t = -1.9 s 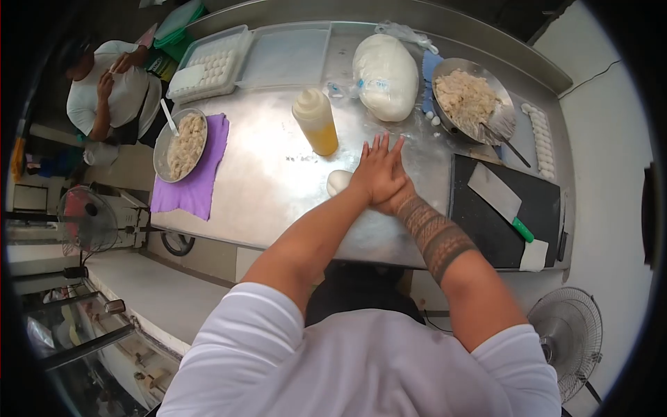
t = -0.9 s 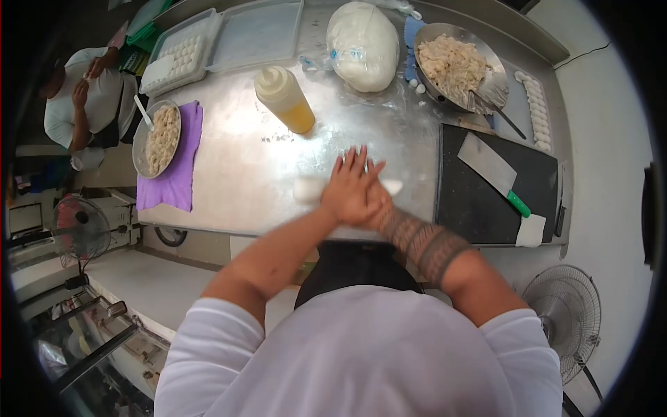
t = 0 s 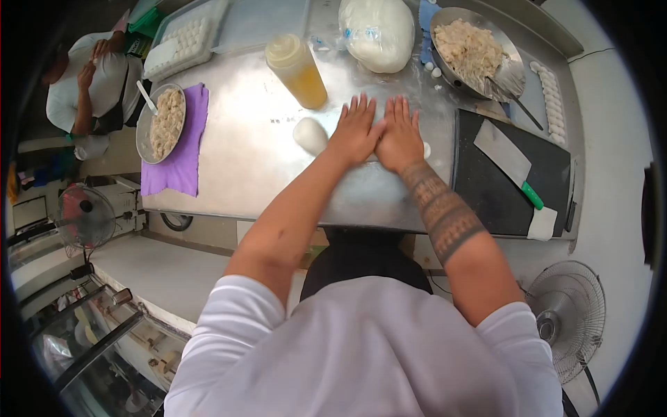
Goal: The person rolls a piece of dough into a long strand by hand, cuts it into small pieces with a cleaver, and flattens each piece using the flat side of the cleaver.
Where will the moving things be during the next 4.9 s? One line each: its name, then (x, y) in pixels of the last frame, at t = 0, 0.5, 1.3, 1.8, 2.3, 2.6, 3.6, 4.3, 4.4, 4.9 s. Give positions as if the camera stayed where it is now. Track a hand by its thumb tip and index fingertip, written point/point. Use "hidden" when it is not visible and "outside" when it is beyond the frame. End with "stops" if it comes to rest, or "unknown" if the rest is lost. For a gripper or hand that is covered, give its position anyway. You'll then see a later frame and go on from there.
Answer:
white dough strand: (371, 155) (356, 153) (346, 178) (362, 149) (319, 162) (339, 202) (348, 145) (335, 153) (329, 171) (325, 171)
left hand: (383, 130)/(373, 102) (347, 139)/(325, 114) (328, 180)/(310, 148) (329, 139)/(312, 113) (314, 141)/(296, 115) (322, 223)/(318, 190) (317, 128)/(281, 112) (276, 191)/(264, 162) (275, 208)/(267, 181) (267, 236)/(269, 223)
right hand: (370, 137)/(387, 103) (370, 130)/(387, 97) (393, 176)/(407, 135) (308, 131)/(326, 102) (320, 159)/(336, 123) (348, 225)/(361, 187) (369, 112)/(385, 82) (304, 159)/(315, 119) (324, 184)/(333, 142) (351, 139)/(364, 108)

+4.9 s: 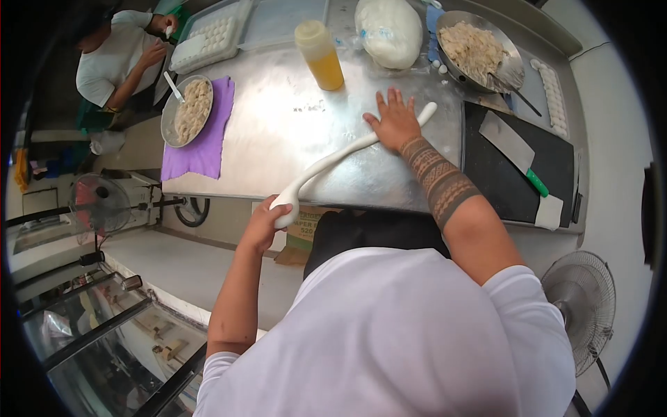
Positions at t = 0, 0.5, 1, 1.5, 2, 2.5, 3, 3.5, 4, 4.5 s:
white dough strand: (344, 152) (338, 195) (358, 190) (447, 149) (446, 164) (432, 140) (433, 132) (439, 132) (423, 158) (426, 168)
left hand: (288, 210)/(289, 201) (265, 257)/(279, 249) (290, 247)/(287, 222) (395, 156)/(388, 118) (406, 184)/(395, 149) (398, 103)/(378, 74) (392, 119)/(381, 80) (402, 124)/(390, 86) (401, 166)/(398, 125) (404, 193)/(398, 154)
right hand: (368, 125)/(378, 99) (377, 134)/(384, 101) (425, 169)/(427, 156) (486, 167)/(499, 151) (406, 197)/(408, 163) (343, 156)/(344, 120) (340, 141)/(341, 104) (348, 139)/(353, 99) (352, 168)/(360, 126) (360, 202)/(358, 159)

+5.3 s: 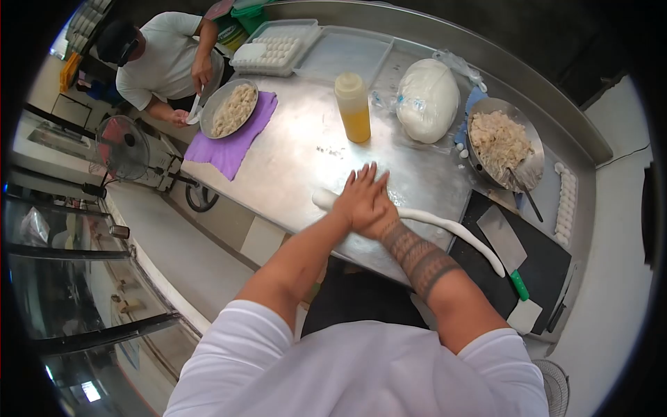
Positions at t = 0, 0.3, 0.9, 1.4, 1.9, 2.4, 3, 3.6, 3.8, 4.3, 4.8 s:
white dough strand: (419, 216) (412, 224) (406, 243) (421, 217) (416, 224) (442, 241) (464, 243) (449, 240) (464, 228) (455, 233) (440, 243)
left hand: (385, 210)/(386, 174) (378, 238)/(375, 202) (330, 247)/(329, 216) (312, 206)/(311, 185) (286, 200)/(284, 175) (387, 228)/(387, 198) (406, 256)/(413, 221) (397, 260)/(406, 227) (407, 192)/(404, 154) (406, 218)/(406, 177) (347, 222)/(341, 194)
right hand: (348, 220)/(352, 182) (350, 241)/(356, 206) (362, 256)/(380, 227) (370, 208)/(386, 186) (435, 237)/(443, 235) (449, 235)/(465, 212) (362, 240)/(370, 208) (361, 245)/(367, 213) (362, 193)/(370, 164) (365, 209)/(370, 178) (370, 246)/(389, 213)

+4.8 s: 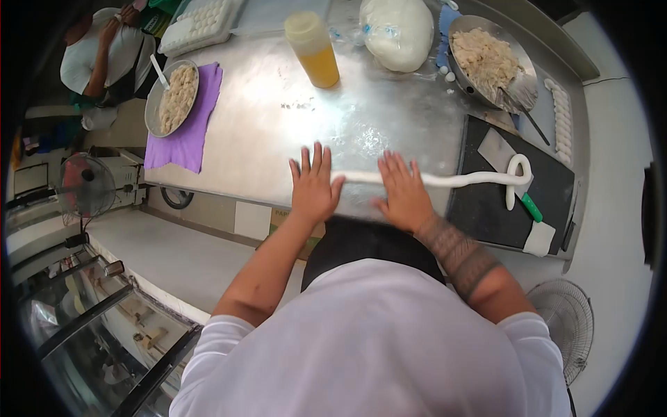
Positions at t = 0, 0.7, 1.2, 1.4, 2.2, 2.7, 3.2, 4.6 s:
white dough strand: (448, 181) (453, 181) (434, 160) (430, 162) (431, 139) (446, 156) (455, 164) (486, 160)
left hand: (338, 179)/(323, 150) (367, 192)/(361, 158) (354, 198)/(345, 164) (341, 184)/(329, 152) (331, 123)/(311, 97) (310, 165)/(300, 134) (293, 220)/(299, 196) (320, 259)/(318, 245)
right hand: (372, 200)/(384, 159) (389, 200)/(398, 163) (335, 204)/(338, 164) (336, 188)/(341, 151) (345, 113)/(369, 87) (311, 170)/(327, 136) (359, 205)/(368, 173) (348, 202)/(351, 160)

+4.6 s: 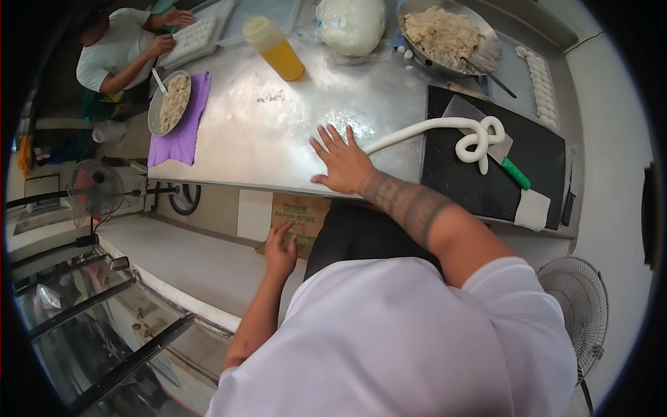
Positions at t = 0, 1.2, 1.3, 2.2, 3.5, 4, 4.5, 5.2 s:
white dough strand: (448, 122) (438, 118) (438, 119) (426, 109) (441, 108) (467, 125) (479, 145) (479, 145)
left hand: (295, 237)/(292, 223) (336, 162)/(333, 142) (338, 160)/(335, 141) (323, 129)/(319, 126) (322, 126)/(321, 119) (321, 131)/(316, 117) (310, 201)/(301, 180) (334, 227)/(331, 209)
right hand: (313, 175)/(314, 138) (382, 118)/(384, 104) (390, 139)/(391, 120) (376, 131)/(374, 109) (449, 187)/(449, 192) (446, 195)/(451, 198) (453, 182)/(454, 191) (442, 120)/(460, 90)

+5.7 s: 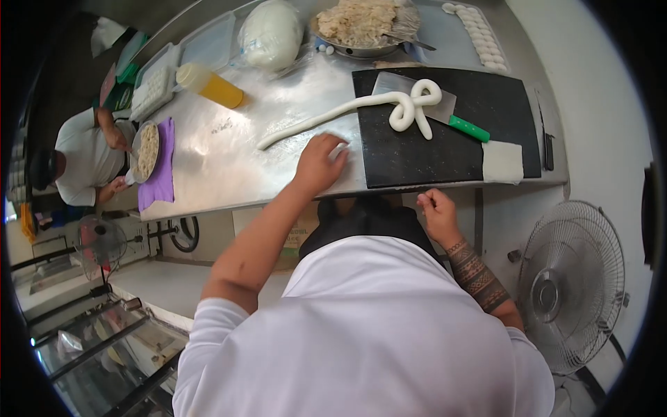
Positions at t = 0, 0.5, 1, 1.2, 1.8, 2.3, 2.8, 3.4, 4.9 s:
white dough strand: (380, 99) (395, 104) (190, 88) (227, 146) (231, 145) (224, 134) (246, 120) stops
left hand: (345, 153)/(344, 144) (384, 112)/(385, 97) (181, 103)/(180, 96) (206, 138)/(198, 124) (278, 153)/(282, 137) (258, 123)/(265, 109) (311, 226)/(312, 214) (343, 309)/(338, 309) (279, 307)/(278, 306)
right hand: (420, 195)/(423, 203) (429, 226)/(436, 240) (381, 207)/(383, 205) (369, 202)/(369, 200) (374, 224)/(378, 234) (419, 208)/(422, 213) (439, 201)/(448, 207) (464, 253)/(464, 253) (439, 311)/(442, 302)

